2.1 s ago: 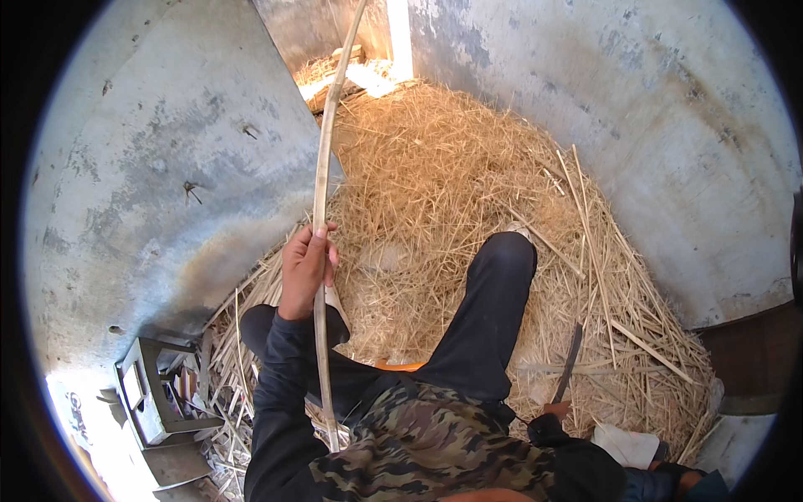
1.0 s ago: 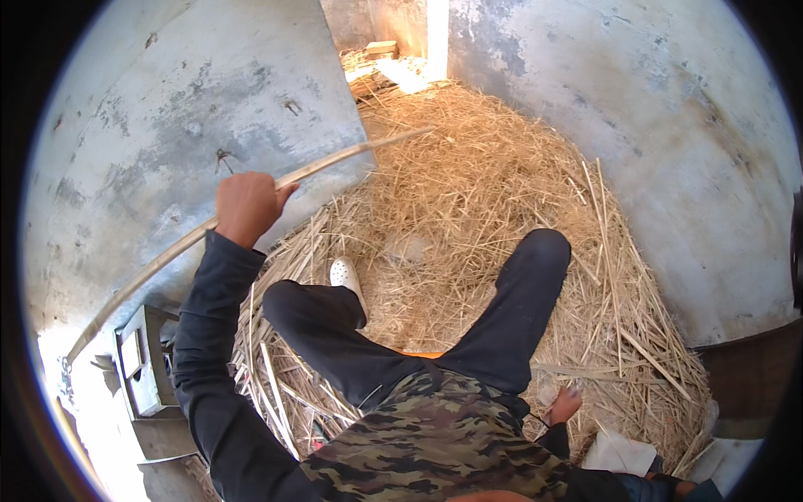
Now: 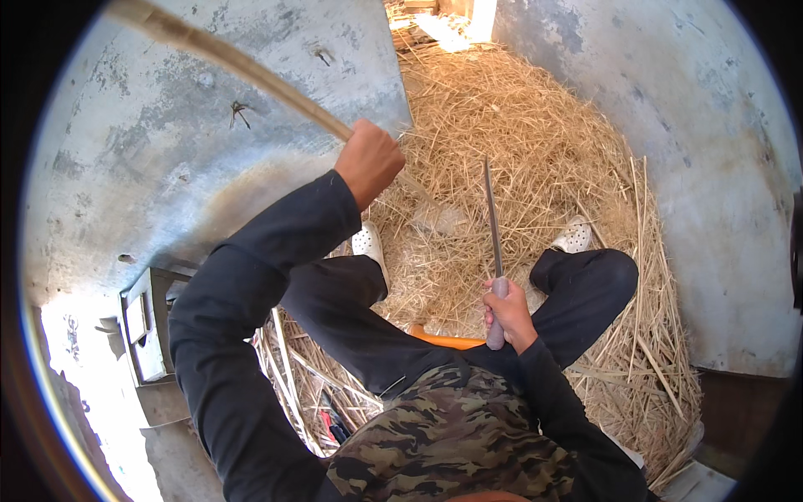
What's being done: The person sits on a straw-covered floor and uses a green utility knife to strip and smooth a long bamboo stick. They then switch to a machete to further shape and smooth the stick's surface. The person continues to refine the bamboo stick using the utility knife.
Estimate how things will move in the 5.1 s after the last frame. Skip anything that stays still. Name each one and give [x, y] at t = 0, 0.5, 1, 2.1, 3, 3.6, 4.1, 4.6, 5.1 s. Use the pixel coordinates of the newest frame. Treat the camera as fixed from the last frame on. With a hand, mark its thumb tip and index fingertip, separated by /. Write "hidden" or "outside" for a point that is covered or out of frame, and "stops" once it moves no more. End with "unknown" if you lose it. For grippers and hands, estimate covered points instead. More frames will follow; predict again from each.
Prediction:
long bamboo stick: [320, 115] [346, 93] [359, 96] [325, 107] [355, 101] [352, 108] [402, 107] [388, 50] [379, 67]
machete: [497, 251] [480, 235] [478, 236] [452, 266] [477, 217] [485, 260] [471, 135] [447, 88] [484, 164]
left hand: [376, 162]/[370, 168] [384, 134]/[373, 136] [404, 146]/[397, 145] [371, 144]/[359, 146] [386, 143]/[375, 147] [395, 145]/[384, 150] [452, 168]/[439, 174] outside [369, 15]/[376, 66]
right hand: [482, 296]/[485, 283] [467, 271]/[470, 277] [469, 286]/[473, 292] [442, 295]/[446, 296] [456, 283]/[461, 282] [469, 296]/[474, 299] [447, 191]/[451, 191] [433, 146]/[436, 153] [468, 220]/[473, 219]

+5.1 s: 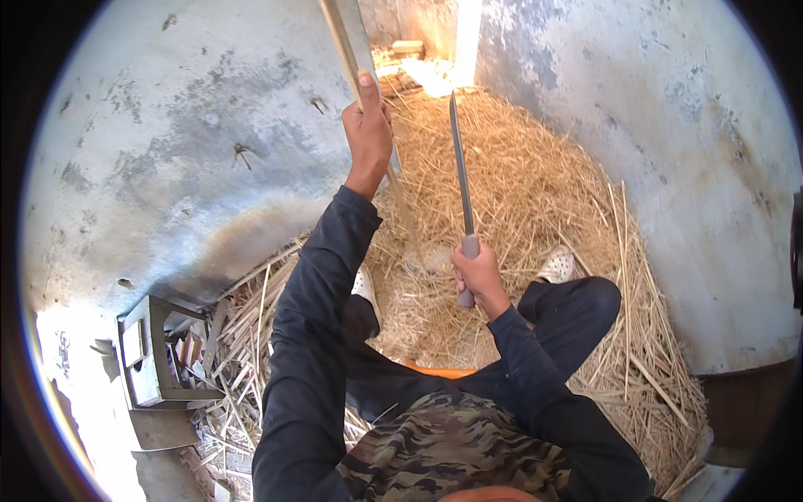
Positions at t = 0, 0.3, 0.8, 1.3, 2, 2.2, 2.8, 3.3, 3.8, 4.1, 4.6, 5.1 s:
long bamboo stick: [370, 119] [392, 128] [379, 138] [371, 138] [365, 140] [372, 140] [371, 141] [372, 132] [366, 138] [404, 155] [396, 150] [394, 152]
machete: [465, 203] [479, 259] [466, 231] [463, 237] [465, 241] [438, 236] [431, 258] [446, 282] [450, 293] [512, 214] [465, 250] [431, 276]
left hand: [362, 74]/[368, 118] [383, 77]/[395, 119] [362, 93]/[380, 130] [348, 88]/[368, 125] [348, 104]/[371, 143] [352, 100]/[375, 140] [347, 103]/[372, 136] [349, 96]/[371, 129] [343, 95]/[366, 130] [390, 104]/[404, 143] [384, 101]/[391, 140] [373, 104]/[392, 143]
right hand: [453, 255]/[457, 254] [472, 306]/[477, 305] [454, 304]/[461, 300] [447, 301]/[453, 305] [452, 297]/[458, 296] [428, 303]/[432, 301] [422, 308]/[426, 307] [434, 317]/[437, 316] [443, 325]/[447, 326] [485, 287]/[493, 285] [453, 311]/[460, 307] [427, 317]/[433, 319]

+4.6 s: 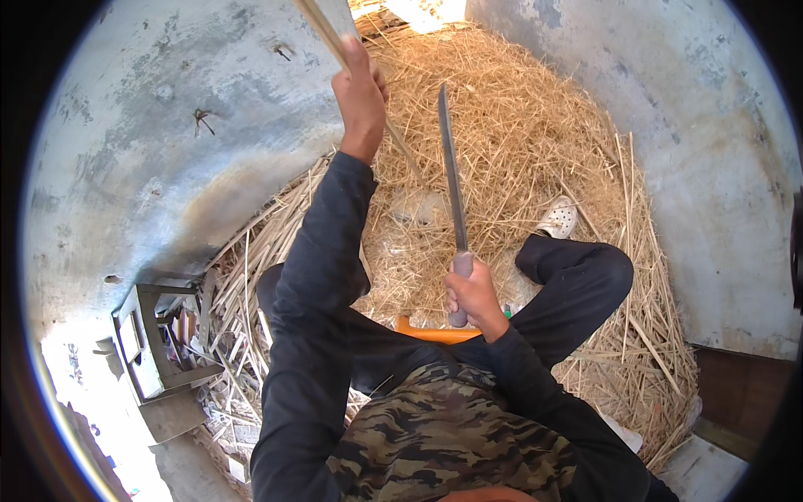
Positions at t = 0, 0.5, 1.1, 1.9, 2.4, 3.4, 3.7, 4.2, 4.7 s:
long bamboo stick: [365, 98] [364, 99] [329, 88] [350, 89] [337, 93] [342, 99] [361, 99] [337, 98] [340, 95]
machete: [457, 207] [419, 236] [453, 225] [439, 244] [438, 240] [472, 227] [431, 252] [442, 238] [451, 240]
left hand: [344, 39]/[359, 86] [331, 45]/[362, 89] [310, 58]/[347, 93] [349, 47]/[371, 90] [326, 57]/[352, 96] [329, 67]/[355, 108] [333, 56]/[361, 98] [327, 67]/[349, 102] [331, 61]/[352, 97]
right hand: [445, 277]/[453, 272] [416, 282]/[423, 284] [437, 277]/[443, 279] [427, 289]/[434, 287] [424, 287]/[430, 289] [446, 290]/[452, 289] [428, 293]/[434, 292] [431, 284]/[439, 282] [437, 280]/[441, 277]

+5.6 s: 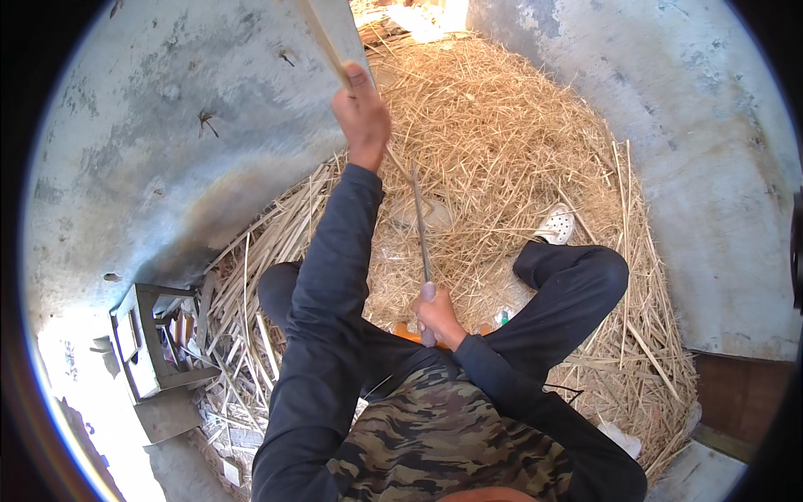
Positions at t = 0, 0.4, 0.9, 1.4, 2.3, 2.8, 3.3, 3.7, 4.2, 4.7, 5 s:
long bamboo stick: [361, 108] [360, 99] [329, 106] [315, 123] [314, 112] [308, 105] [310, 98] [328, 96] [335, 97] [350, 90] [353, 90]
machete: [424, 255] [474, 200] [506, 185] [455, 220] [442, 235] [435, 237] [455, 204] [447, 208] [460, 206] [481, 197] [461, 255]
left hand: [333, 68]/[360, 102] [346, 61]/[370, 98] [315, 80]/[345, 119] [285, 126]/[331, 132] [299, 112]/[334, 130] [297, 98]/[332, 124] [302, 89]/[338, 117] [320, 89]/[353, 123] [326, 83]/[359, 115] [330, 80]/[363, 107] [327, 76]/[362, 103]
right hand: [422, 296]/[427, 295] [430, 275]/[438, 272] [468, 263]/[478, 259] [440, 292]/[448, 288] [434, 296]/[440, 293] [431, 298]/[437, 297] [441, 279]/[447, 279] [438, 281]/[441, 283] [437, 281]/[442, 284] [451, 273]/[455, 273] [441, 290]/[446, 289]

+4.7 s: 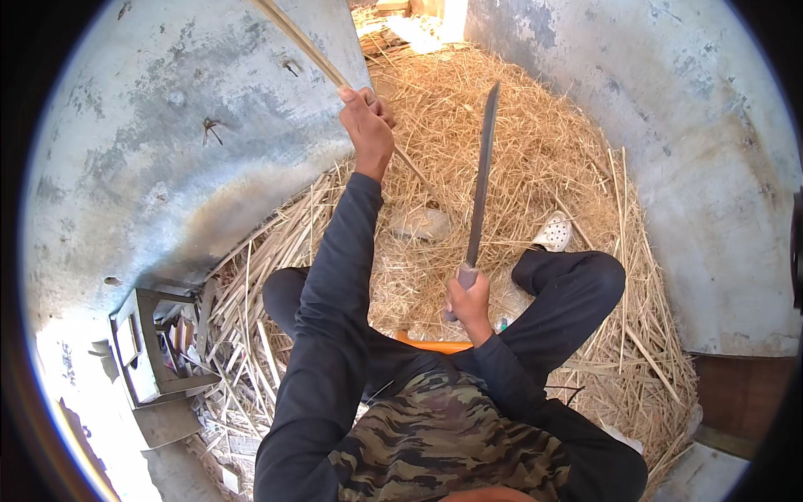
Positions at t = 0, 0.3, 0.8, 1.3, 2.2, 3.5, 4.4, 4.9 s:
long bamboo stick: [355, 100] [358, 101] [385, 114] [384, 113] [342, 111] [311, 107] [334, 104] [333, 101]
machete: [479, 206] [460, 263] [458, 238] [456, 220] [445, 184] [448, 241] [436, 260] [440, 248]
left hand: [336, 90]/[367, 118] [333, 86]/[366, 113] [364, 95]/[388, 126] [363, 96]/[384, 130] [320, 90]/[348, 119] [301, 105]/[336, 127] [317, 101]/[348, 126] [320, 96]/[351, 123]
right hand: [450, 280]/[454, 280] [440, 297]/[445, 296] [440, 294]/[443, 297] [444, 280]/[451, 278] [452, 270]/[459, 267] [443, 298]/[449, 291] [437, 299]/[442, 298] [435, 294]/[439, 294]

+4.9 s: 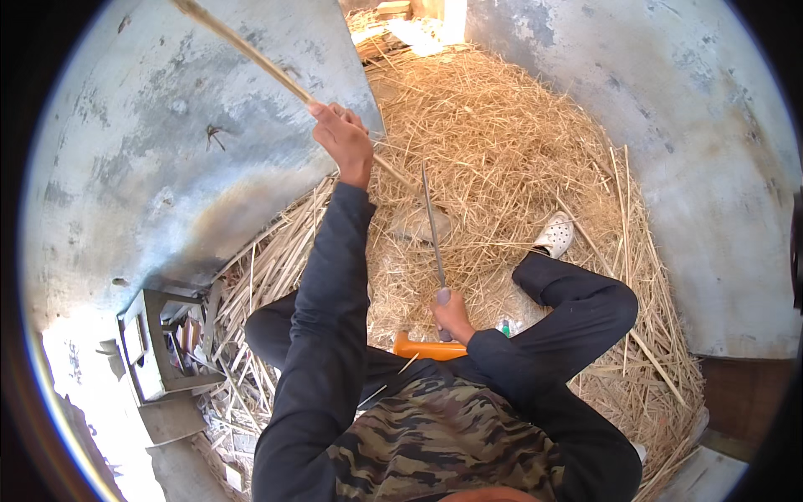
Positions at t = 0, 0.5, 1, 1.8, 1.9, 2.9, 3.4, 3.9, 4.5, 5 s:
long bamboo stick: [321, 110] [307, 117] [312, 124] [309, 113] [313, 117] [341, 101] [348, 102] [351, 110] [373, 108] [388, 106]
machete: [437, 251] [452, 250] [440, 232] [455, 229] [451, 233] [432, 233] [441, 223] [462, 214] [451, 246] [461, 252]
left hand: [308, 106]/[340, 131] [293, 112]/[327, 134] [296, 119]/[333, 139] [290, 120]/[333, 136] [299, 127]/[338, 143] [323, 77]/[347, 111] [316, 84]/[347, 111] [316, 90]/[350, 114] [346, 87]/[374, 115] [363, 78]/[387, 111]
right hand: [432, 296]/[436, 296] [441, 292]/[446, 292] [433, 289]/[438, 288] [438, 283]/[444, 281] [437, 286]/[442, 284] [424, 297]/[427, 297] [422, 290]/[427, 290] [431, 283]/[439, 283] [433, 292]/[440, 290] [445, 294]/[451, 293]

